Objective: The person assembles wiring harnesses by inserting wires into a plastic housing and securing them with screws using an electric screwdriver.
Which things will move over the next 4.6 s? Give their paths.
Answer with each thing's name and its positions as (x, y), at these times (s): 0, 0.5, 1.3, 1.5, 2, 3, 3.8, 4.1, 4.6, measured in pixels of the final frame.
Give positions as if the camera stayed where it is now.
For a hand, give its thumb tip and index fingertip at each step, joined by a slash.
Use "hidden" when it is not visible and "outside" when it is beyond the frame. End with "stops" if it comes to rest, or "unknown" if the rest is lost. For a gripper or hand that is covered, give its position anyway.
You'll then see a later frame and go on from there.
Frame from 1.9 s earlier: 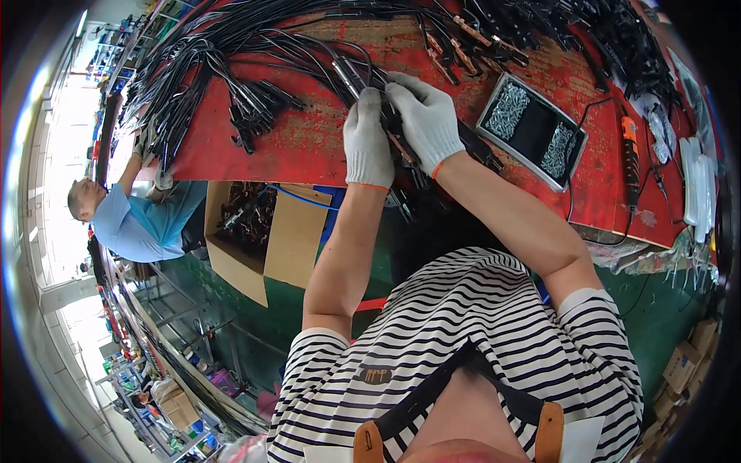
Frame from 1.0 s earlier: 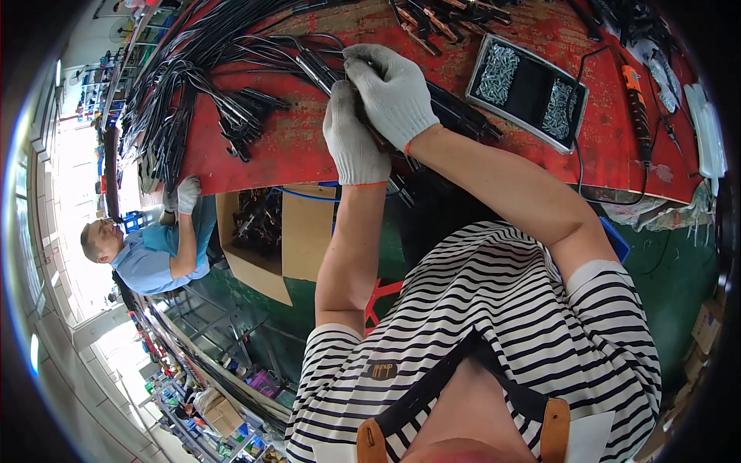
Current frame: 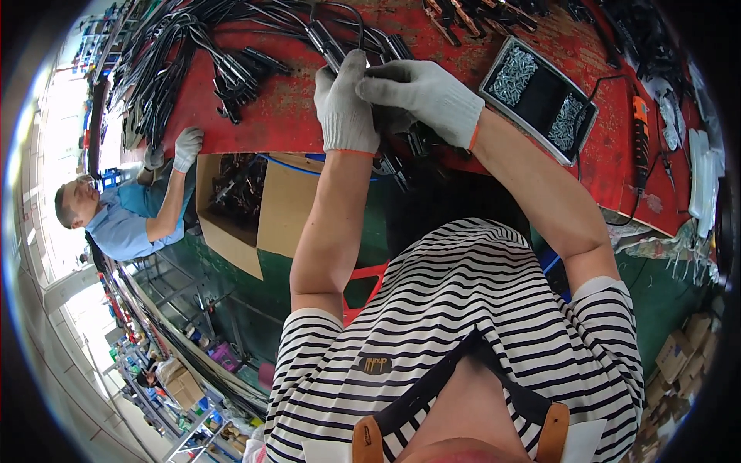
black electrode holder with cable: (362, 98) (368, 91) (362, 90) (364, 89) (377, 92) (383, 96) (370, 93) (373, 95) (385, 97)
small silver screw: hidden hidden hidden hidden hidden (384, 88) (369, 92) (372, 95) (384, 96)
left hand: (351, 56)/(353, 63) (332, 99)/(366, 104) (364, 116)/(380, 118) (374, 116)/(388, 120) (391, 121)/(400, 127) (400, 118)/(408, 133) (379, 116)/(393, 121) (382, 117)/(393, 123) (400, 119)/(409, 130)
right hand: (358, 88)/(363, 87) (371, 97)/(365, 87) (513, 64)/(516, 50) (518, 82)/(518, 70) (520, 82)/(517, 72) (383, 85)/(393, 79) (458, 74)/(465, 69) (572, 103)/(576, 94) (570, 111)/(574, 102)

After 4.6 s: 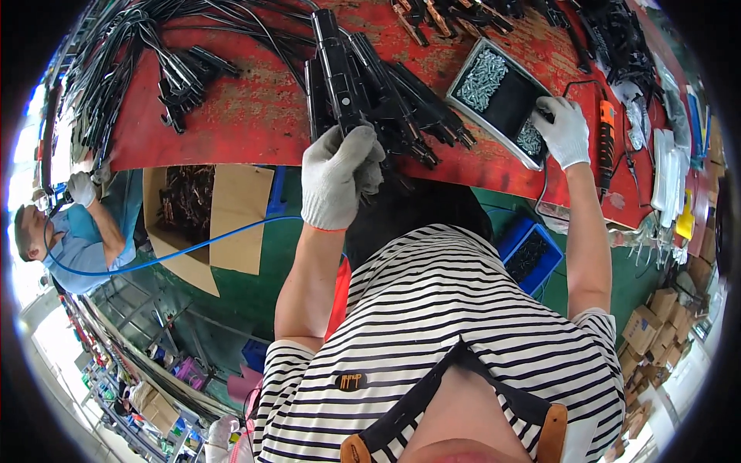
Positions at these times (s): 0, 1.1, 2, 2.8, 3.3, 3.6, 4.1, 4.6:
black electrode holder with cable: (346, 102) (347, 104) (336, 101) (360, 99) (361, 98) (368, 98) (373, 98) (376, 104)
orange and black electric screwdriver: (606, 139) (606, 139) (606, 139) (609, 134) (599, 62) (367, 71) (339, 75) (304, 93)
small silver screw: (345, 101) (345, 103) hidden (349, 101) (354, 97) (357, 97) (361, 97) (365, 103)
small silver screw: hidden hidden (347, 131) (355, 128) (361, 125) (364, 123) (367, 124) (368, 131)
left hand: (363, 127)/(372, 139) (364, 129)/(371, 139) (366, 133)/(368, 140) (371, 131)/(375, 141) (378, 128)/(383, 134) stops
right hand: (537, 114)/(541, 105) (542, 111)/(544, 105) (352, 135)/(358, 133) (599, 135)/(618, 134) (637, 49)/(616, 18) (514, 43)/outside (497, 33)/outside (476, 32)/outside

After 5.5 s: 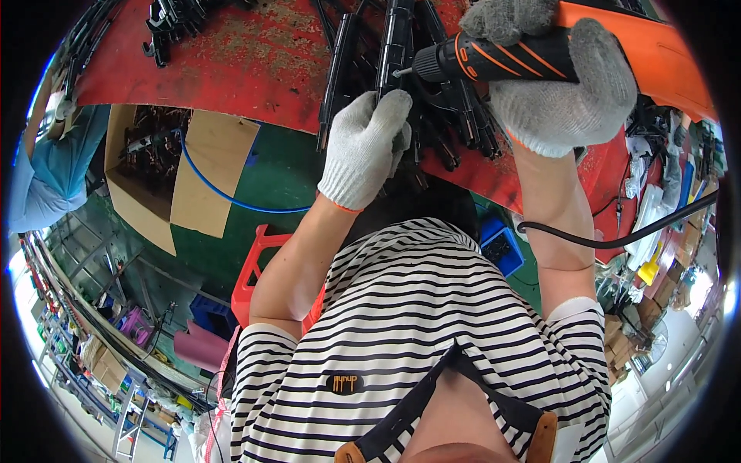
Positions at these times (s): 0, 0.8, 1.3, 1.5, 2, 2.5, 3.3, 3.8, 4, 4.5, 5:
black electrode holder with cable: hidden hidden hidden hidden outside outside outside (387, 76) (363, 105) (368, 112) (394, 102)
orange and black electric screwdriver: (556, 56) (500, 12) (665, 108) (659, 151) (609, 188) (603, 188) stops
left hand: (403, 94)/(407, 114) (403, 102)/(399, 129) (400, 114)/(380, 136) (391, 131)/(367, 133) (388, 20)/(363, 20) outside outside outside outside outside/(338, 15) (341, 7)/(363, 20)
right hand: (619, 54)/outside outside (689, 129)/(678, 68) (662, 128)/(662, 121) (602, 175)/(616, 182) (536, 15)/(555, 2) (484, 83)/(480, 47) (430, 107)/(398, 82) (408, 112)/(382, 85) (413, 120)/(389, 85) (424, 95)/(414, 67)

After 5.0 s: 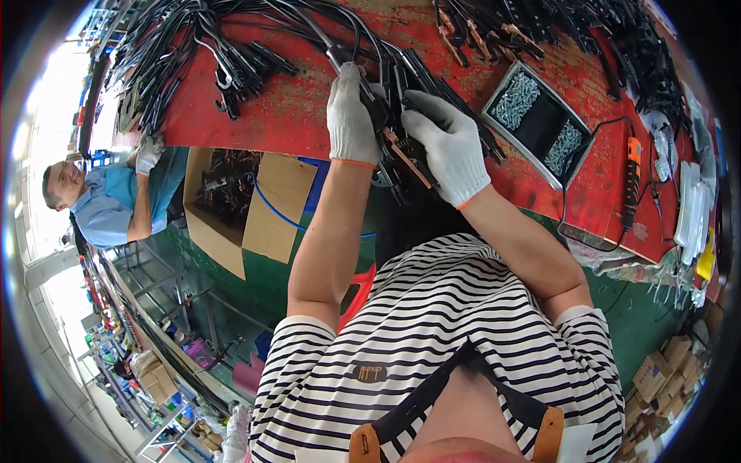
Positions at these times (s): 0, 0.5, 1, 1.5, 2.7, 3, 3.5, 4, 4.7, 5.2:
black electrode holder with cable: (380, 122) (396, 125) (393, 126) (381, 118) (376, 101) (395, 103) (395, 102) (400, 99) (404, 95) (392, 100)
small silver screw: hidden hidden hidden hidden hidden hidden hidden (415, 100) (408, 97) (388, 102)
left hand: (346, 68)/(363, 74) (372, 72)/(390, 85) (368, 74)/(388, 84) (368, 64)/(369, 77) (372, 130)/(389, 133) (392, 133)/(406, 136) (403, 133)/(414, 137) (422, 129)/(430, 139) (417, 123)/(426, 136) (391, 129)/(403, 135)
right hand: (409, 115)/(405, 99) (408, 93)/(405, 78) (412, 91)/(408, 76) (396, 108)/(392, 107) (515, 81)/(515, 72) (508, 105)/(511, 93) (519, 94)/(519, 89) (424, 105)/(421, 93) (468, 74)/(472, 75) (497, 111)/(501, 96)

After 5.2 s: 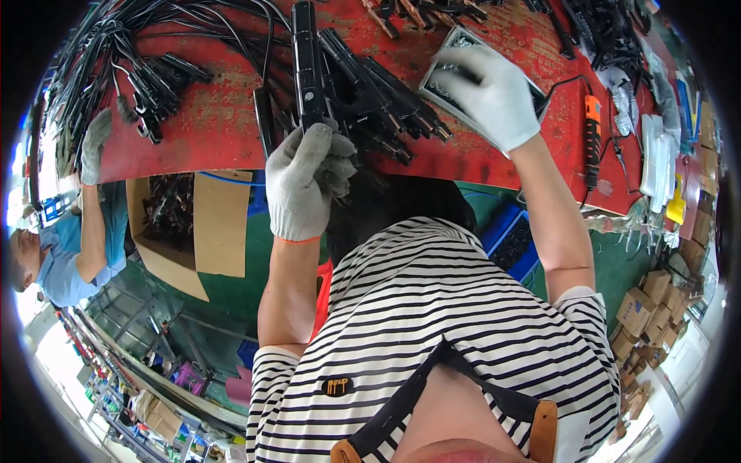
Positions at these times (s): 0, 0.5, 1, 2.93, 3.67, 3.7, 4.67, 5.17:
black electrode holder with cable: (310, 96) (311, 99) (305, 101) (314, 94) (335, 92) (336, 92) (336, 97) (339, 102)
orange and black electric screwdriver: (592, 135) (592, 135) (592, 135) (592, 135) (656, 122) (653, 110) (442, 67) (410, 75)
small silver screw: (309, 96) (310, 98) (304, 100) hidden (338, 90) (339, 89) (343, 92) (346, 96)
left hand: (317, 127)/(332, 130) (315, 132)/(331, 139) (308, 130)/(324, 132) (335, 136)/(346, 138) (357, 129)/(362, 125) (357, 128)/(362, 124) (361, 130)/(368, 138) (364, 131)/(369, 145)
right hand: (439, 85)/(442, 67) (362, 124)/(372, 120) (394, 115)/(382, 107) (461, 98)/(478, 65) (647, 106)/(646, 98) (655, 102)/(649, 91) (485, 48)/outside (483, 48)/outside

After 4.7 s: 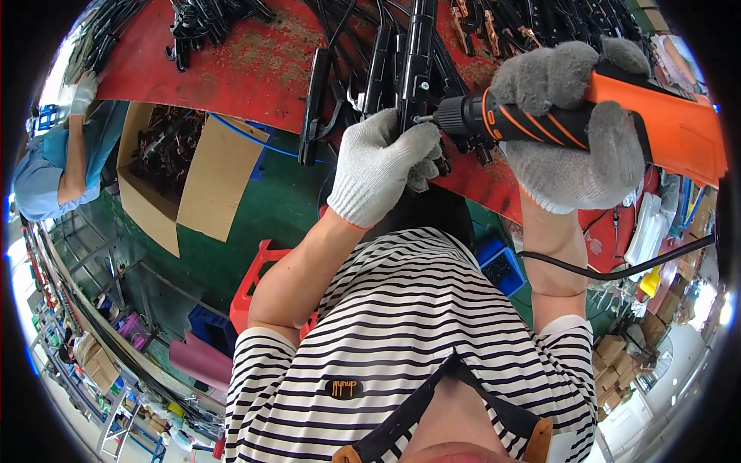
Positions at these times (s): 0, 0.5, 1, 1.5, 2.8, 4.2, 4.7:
black electrode holder with cable: (416, 88) (417, 94) (400, 84) (407, 89) (336, 97) (374, 87) (385, 122)
orange and black electric screwdriver: (585, 122) (565, 116) (594, 94) (561, 71) (634, 99) (615, 189) (615, 189)
small silver screw: (425, 86) (425, 91) (402, 83) (412, 90) hidden hidden hidden
left hand: (432, 129)/(430, 139) (434, 131)/(429, 146) (403, 96)/(414, 123) (420, 108)/(415, 138) (350, 134)/(344, 155) (449, 126)/(430, 119) (494, 33)/(473, 27)
right hand: (617, 126)/(615, 42) (624, 130)/(614, 32) (630, 113)/(612, 32) (614, 76)/(578, 7) (673, 98)/(656, 62) (592, 161)/(604, 158) (525, 153)/(533, 146)

